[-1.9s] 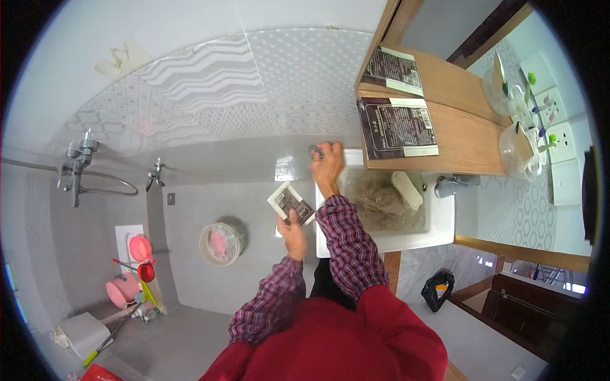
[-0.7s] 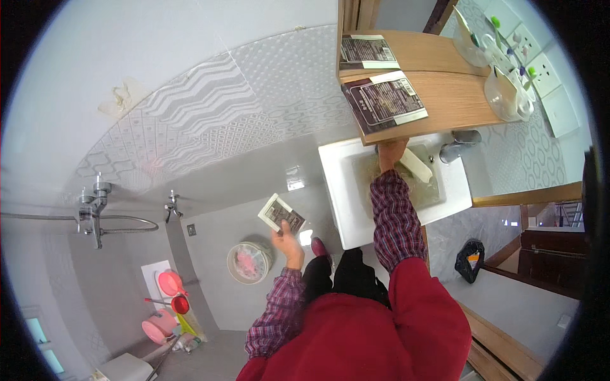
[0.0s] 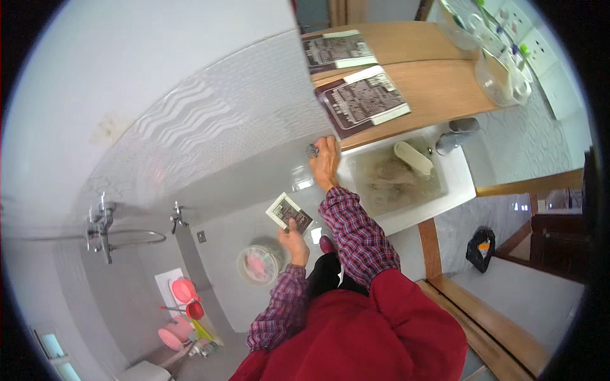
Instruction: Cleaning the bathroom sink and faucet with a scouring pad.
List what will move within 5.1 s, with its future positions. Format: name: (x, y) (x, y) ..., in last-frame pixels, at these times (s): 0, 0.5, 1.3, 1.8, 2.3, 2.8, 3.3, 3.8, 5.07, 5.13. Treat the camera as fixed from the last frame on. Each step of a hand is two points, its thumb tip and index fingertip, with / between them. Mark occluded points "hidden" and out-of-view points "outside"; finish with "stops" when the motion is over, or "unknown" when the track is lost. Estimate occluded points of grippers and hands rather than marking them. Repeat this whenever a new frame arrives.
steel wool scouring pad: (314, 150) (424, 123) (419, 130) (415, 135) hidden hidden hidden hidden hidden hidden
small brown and white sachet: (290, 214) (298, 212) (338, 187) (443, 180) (441, 187) stops
left hand: (290, 221)/(288, 216) (300, 216)/(296, 212) (340, 196)/(335, 188) (404, 183)/(411, 164) (402, 141)/(409, 129) (405, 138)/(412, 125) (391, 146)/(397, 128) (376, 150)/(382, 132) (425, 148)/(435, 140) (429, 146)/(439, 139)
right hand: (315, 154)/(317, 144) (415, 122)/(426, 118) (402, 130)/(421, 120) (434, 183)/(456, 166) (434, 202)/(447, 177) (429, 203)/(443, 179) (432, 202)/(445, 178) (434, 202)/(446, 179) (428, 201)/(442, 179) (427, 201)/(441, 179)

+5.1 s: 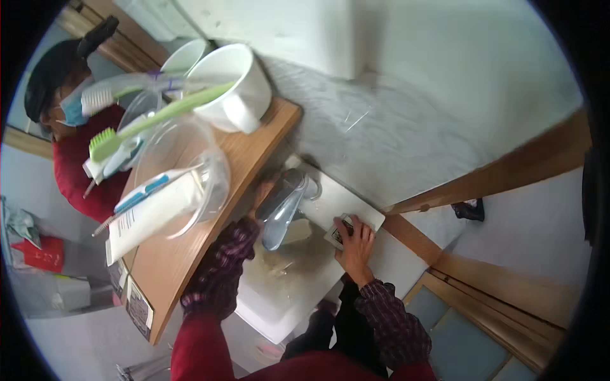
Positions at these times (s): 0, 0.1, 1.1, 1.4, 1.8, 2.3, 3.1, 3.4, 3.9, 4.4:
left hand: (306, 200)/(312, 183) (308, 196)/(315, 179) (291, 209)/(290, 201) (288, 177)/(284, 168) (294, 171)/(297, 157) (286, 188)/(285, 173) (274, 216)/(271, 199) (265, 221)/(259, 204) (256, 255)/(248, 242) (260, 236)/(249, 220)

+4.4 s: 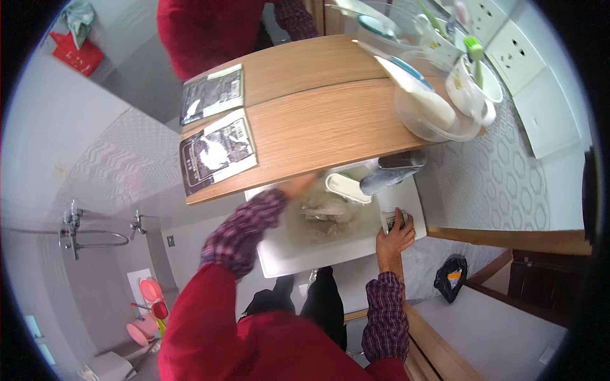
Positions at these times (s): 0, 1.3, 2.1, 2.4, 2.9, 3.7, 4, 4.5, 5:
steel wool scouring pad: hidden (293, 218) (277, 222) (269, 236) (253, 226) (338, 230) (363, 215) (398, 191) (403, 168)
small brown and white sachet: (393, 221) (349, 223) (324, 216) (296, 216) (260, 198) (362, 212) (397, 230) (405, 237) (408, 240)
left hand: (312, 175)/(316, 156) (292, 227)/(294, 214) (276, 226)/(277, 217) (271, 222)/(274, 221) (248, 210)/(250, 207) (340, 219)/(343, 213) (371, 182)/(362, 168) (389, 206)/(395, 197) (406, 185)/(407, 181)
right hand: (382, 228)/(398, 209) (358, 208)/(346, 195) (325, 228)/(318, 196) (285, 222)/(270, 191) (312, 209)/(316, 199) (349, 239)/(367, 202) (381, 230)/(403, 218) (395, 238)/(411, 226) (402, 240)/(413, 229)

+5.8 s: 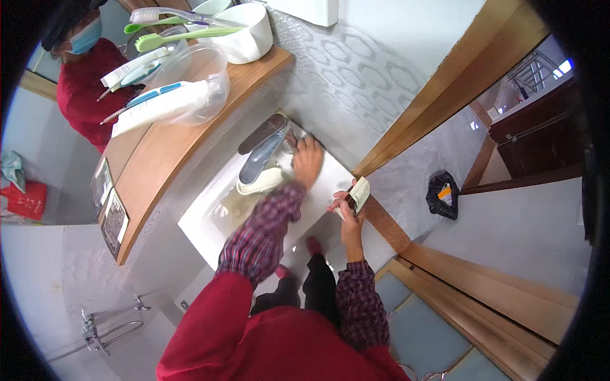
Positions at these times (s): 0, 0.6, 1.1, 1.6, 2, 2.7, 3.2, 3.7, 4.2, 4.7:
steel wool scouring pad: (307, 140) (320, 148) (347, 176) (325, 159) (302, 220) (232, 262) (196, 279) (198, 280) (197, 286) (194, 284)
small brown and white sachet: (356, 196) (368, 202) (377, 206) (370, 208) (318, 197) (217, 244) (178, 266) (180, 267) (178, 272) (177, 270)
left hand: (316, 154)/(314, 150) (326, 164)/(324, 158) (348, 185)/(347, 176) (322, 175)/(323, 163) (299, 229)/(302, 216) (220, 252)/(226, 252) (181, 275)/(187, 272) (184, 276)/(188, 275) (182, 280)/(185, 277) (178, 278)/(182, 275)
right hand: (343, 202)/(354, 184) (356, 209)/(363, 193) (367, 210)/(366, 201) (359, 211)/(367, 195) (312, 202)/(313, 182) (236, 250)/(205, 229) (247, 210)/(245, 208) (240, 209)/(239, 205) (242, 153)/(239, 143) (234, 211)/(234, 205)

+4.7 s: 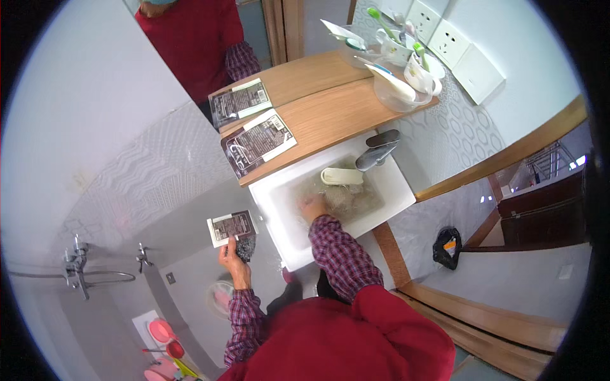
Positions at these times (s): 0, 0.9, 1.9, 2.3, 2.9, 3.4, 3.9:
steel wool scouring pad: (246, 248) (248, 244) (257, 242) (261, 240) (295, 231) (275, 210) (271, 212)
small brown and white sachet: (232, 228) (242, 223) (256, 220) (261, 218) (299, 207) (269, 192) (262, 192)
left hand: (231, 236)/(234, 235) (235, 233)/(236, 229) (246, 229)/(245, 224) (250, 228)/(250, 223) (286, 218)/(285, 222) (259, 198)/(262, 196) (259, 199)/(262, 198)
right hand: (304, 194)/(304, 189) (339, 157)/(338, 148) (363, 177)/(366, 170) (355, 178)/(372, 163) (323, 195)/(322, 187) (319, 211)/(316, 207) (317, 212)/(315, 207)

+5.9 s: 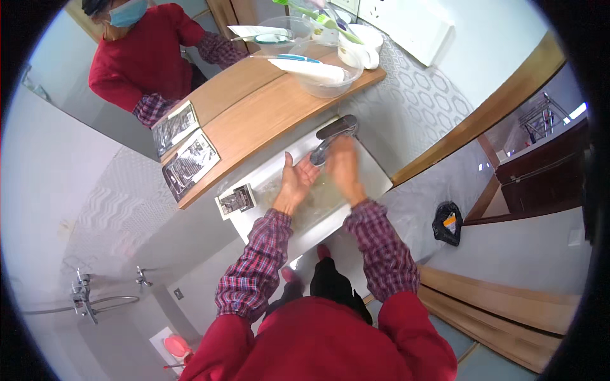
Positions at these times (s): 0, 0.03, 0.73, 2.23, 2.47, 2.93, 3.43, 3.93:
steel wool scouring pad: hidden hidden (302, 157) (355, 126) (340, 150) (340, 138) (345, 150) (343, 140)
left hand: (281, 152)/(310, 154) (282, 153)/(311, 154) (280, 158)/(310, 155) (309, 137)/(318, 138) (322, 149)/(318, 138) (319, 154)/(318, 140) (313, 157)/(298, 144) (306, 198)/(305, 192)
right hand: (325, 157)/(328, 145) (323, 160)/(325, 149) (307, 176)/(306, 163) (350, 125)/(351, 124) (337, 152)/(349, 142) (340, 146)/(344, 124) (334, 167)/(345, 149) (344, 152)/(345, 144)

